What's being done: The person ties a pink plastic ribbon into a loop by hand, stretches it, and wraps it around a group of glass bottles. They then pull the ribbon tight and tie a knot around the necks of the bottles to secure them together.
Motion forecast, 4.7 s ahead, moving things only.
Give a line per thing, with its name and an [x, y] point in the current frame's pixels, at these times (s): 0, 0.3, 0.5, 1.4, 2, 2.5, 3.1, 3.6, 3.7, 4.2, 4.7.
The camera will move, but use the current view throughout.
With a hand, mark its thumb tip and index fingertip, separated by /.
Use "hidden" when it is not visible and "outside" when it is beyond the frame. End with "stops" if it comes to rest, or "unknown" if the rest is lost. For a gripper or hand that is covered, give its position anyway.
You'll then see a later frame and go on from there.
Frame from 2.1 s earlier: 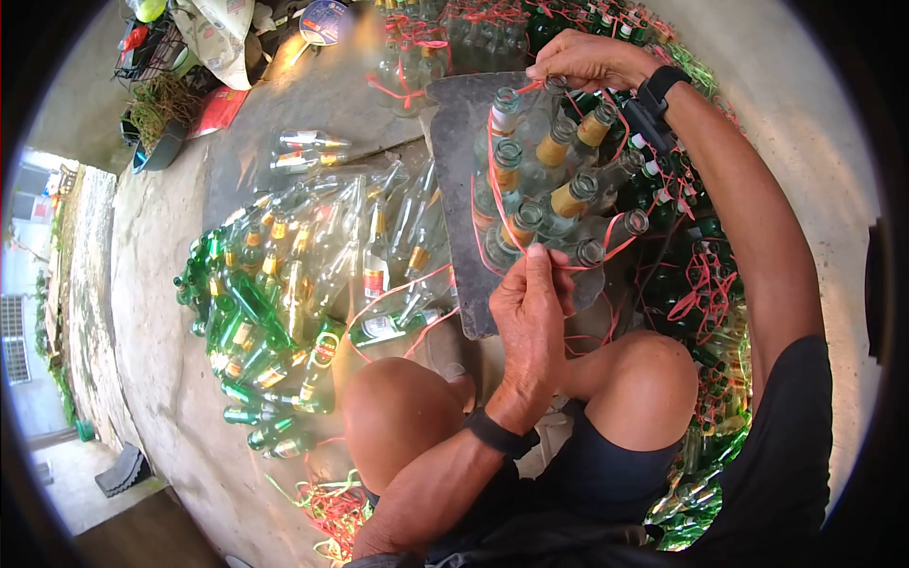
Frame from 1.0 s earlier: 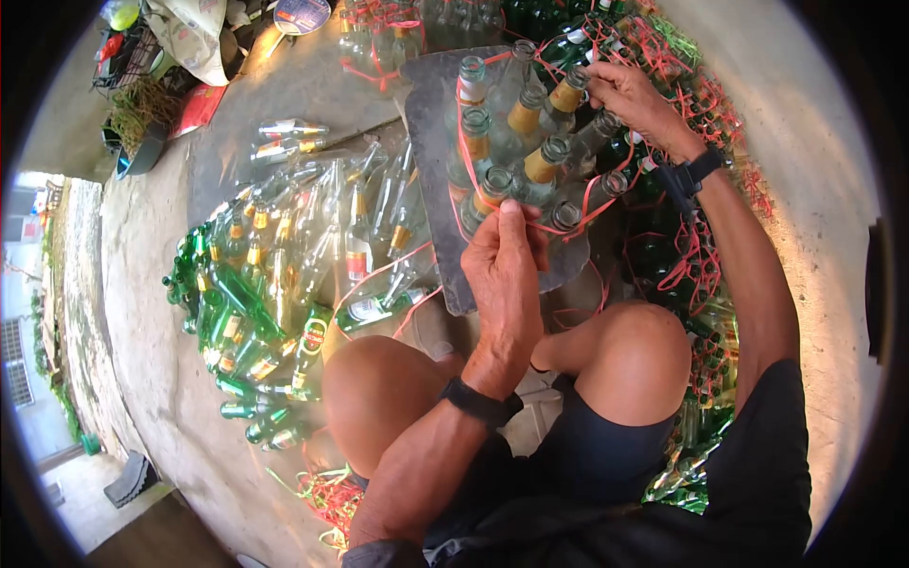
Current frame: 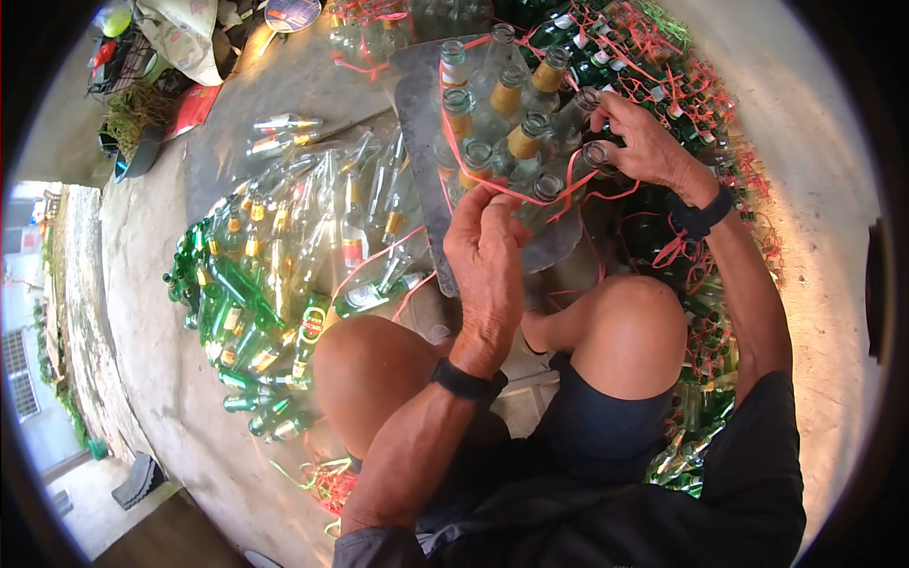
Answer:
pink plastic ribbon: [503, 190] [495, 183] [495, 184] [520, 196] [524, 197] [521, 195] [512, 191] [516, 198] [516, 199] [523, 202] [525, 202]
left hand: [503, 184]/[518, 187] [491, 179]/[504, 190] [491, 179]/[504, 192] [558, 208]/[526, 183] [548, 207]/[522, 181] [536, 209]/[520, 185] [526, 208]/[512, 195] [569, 233]/[558, 191] [577, 226]/[557, 178] [579, 194]/[561, 157] [578, 193]/[569, 159]
right hand: [588, 151]/[581, 101] [581, 151]/[589, 119] [582, 151]/[589, 121] [595, 181]/[603, 129] [591, 182]/[591, 112] [587, 185]/[592, 118] [583, 188]/[593, 126] [584, 194]/[601, 142] [583, 192]/[601, 144] [598, 190]/[611, 169] [601, 188]/[604, 183]

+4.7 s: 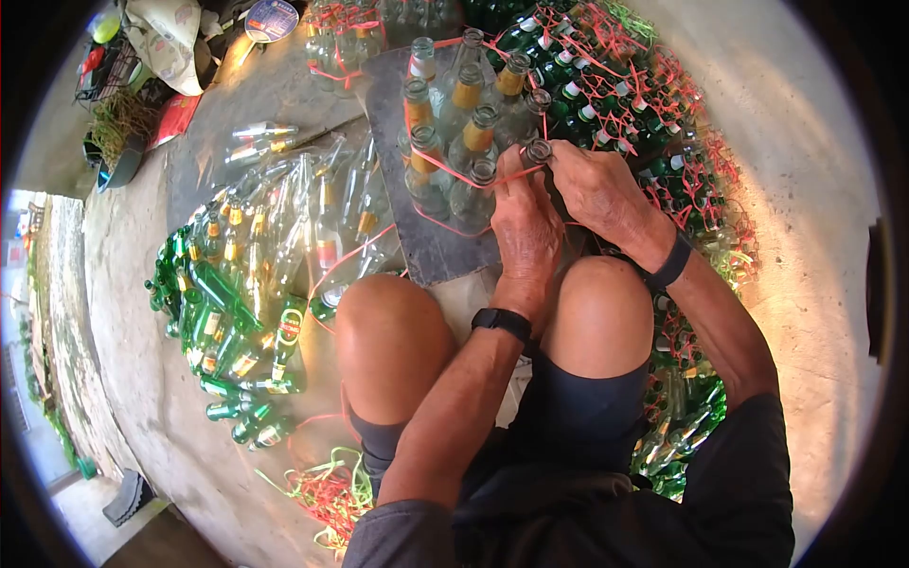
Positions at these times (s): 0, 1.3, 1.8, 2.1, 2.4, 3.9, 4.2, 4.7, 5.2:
left hand: [535, 175]/[523, 143] [539, 177]/[518, 150] [536, 173]/[524, 153] [535, 172]/[524, 152] [537, 177]/[514, 145] [535, 184]/[516, 150] [539, 203]/[514, 170] [546, 181]/[559, 193] [521, 191]/[526, 204]
right hand: [557, 169]/[559, 164] [524, 163]/[530, 153] [515, 157]/[531, 144] [523, 155]/[529, 146] [520, 140]/[534, 133] [567, 172]/[567, 176] [570, 185]/[577, 190] [571, 234]/[585, 236] [568, 167]/[553, 162]

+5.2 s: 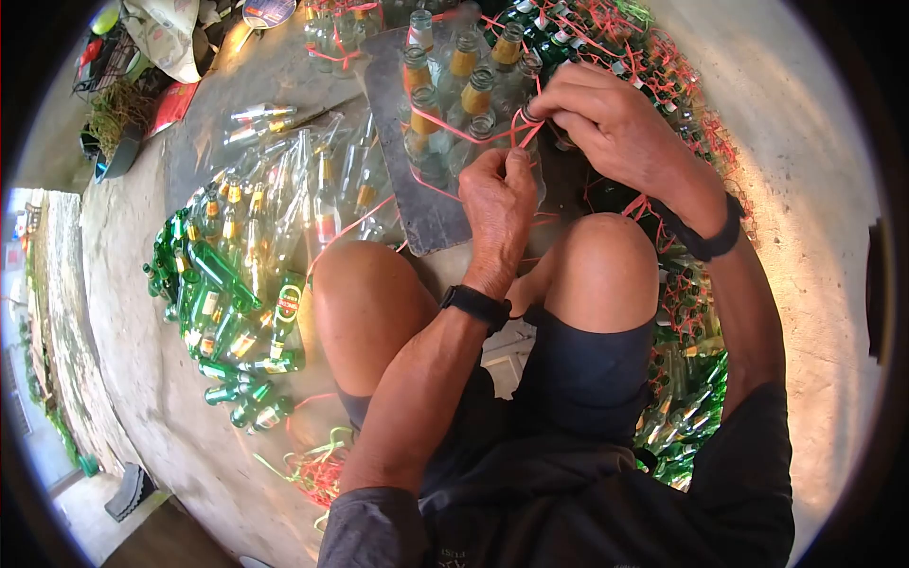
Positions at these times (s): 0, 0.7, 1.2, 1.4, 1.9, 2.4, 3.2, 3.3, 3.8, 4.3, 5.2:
left hand: [519, 149]/[523, 164] [502, 144]/[504, 164] [496, 147]/[501, 168] [497, 148]/[509, 173] [502, 138]/[527, 165] [502, 140]/[525, 162] [512, 139]/[536, 156] stops
right hand: [563, 120]/[548, 114] [509, 129]/[504, 124] [511, 122]/[505, 126] [505, 116]/[495, 117] [517, 115]/[507, 106] [513, 106]/[519, 105] [530, 81]/[503, 73] [535, 76]/[504, 66] [507, 79]/[483, 54] [498, 85]/[466, 56] [491, 90]/[469, 74]

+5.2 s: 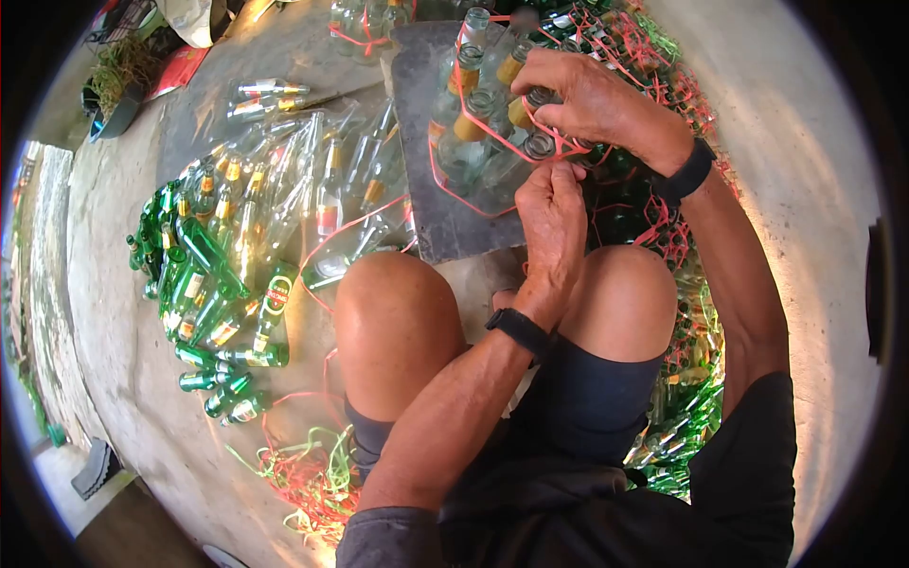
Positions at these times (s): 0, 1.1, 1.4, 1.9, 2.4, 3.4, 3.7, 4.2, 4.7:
pink plastic ribbon: [538, 160] [537, 162] [534, 162] [531, 160] [530, 158] [556, 123] [542, 114] stops
left hand: [564, 162]/[581, 177] [546, 172]/[559, 189] [545, 175]/[554, 191] [545, 169]/[556, 192] [549, 181]/[554, 191] [555, 126]/[538, 125] [533, 107]/[516, 106] [515, 117]/[502, 120] [513, 133]/[498, 136]
right hand: [547, 109]/[528, 87] [574, 141]/[533, 77] [571, 144]/[534, 75] [563, 150]/[534, 78] [563, 136]/[534, 82] [548, 147]/[531, 83] [544, 135]/[535, 86] [544, 134]/[535, 85] [551, 138]/[530, 82]

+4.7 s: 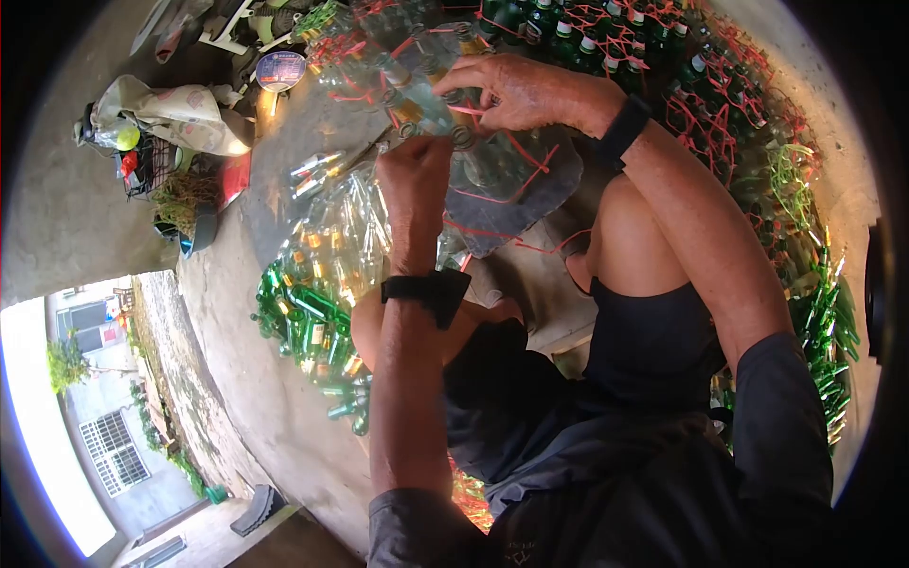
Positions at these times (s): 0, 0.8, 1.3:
pink plastic ribbon: [460, 112] [451, 150] [460, 150]
left hand: [444, 141]/[443, 146] [442, 162]/[446, 158] [450, 161]/[453, 155]

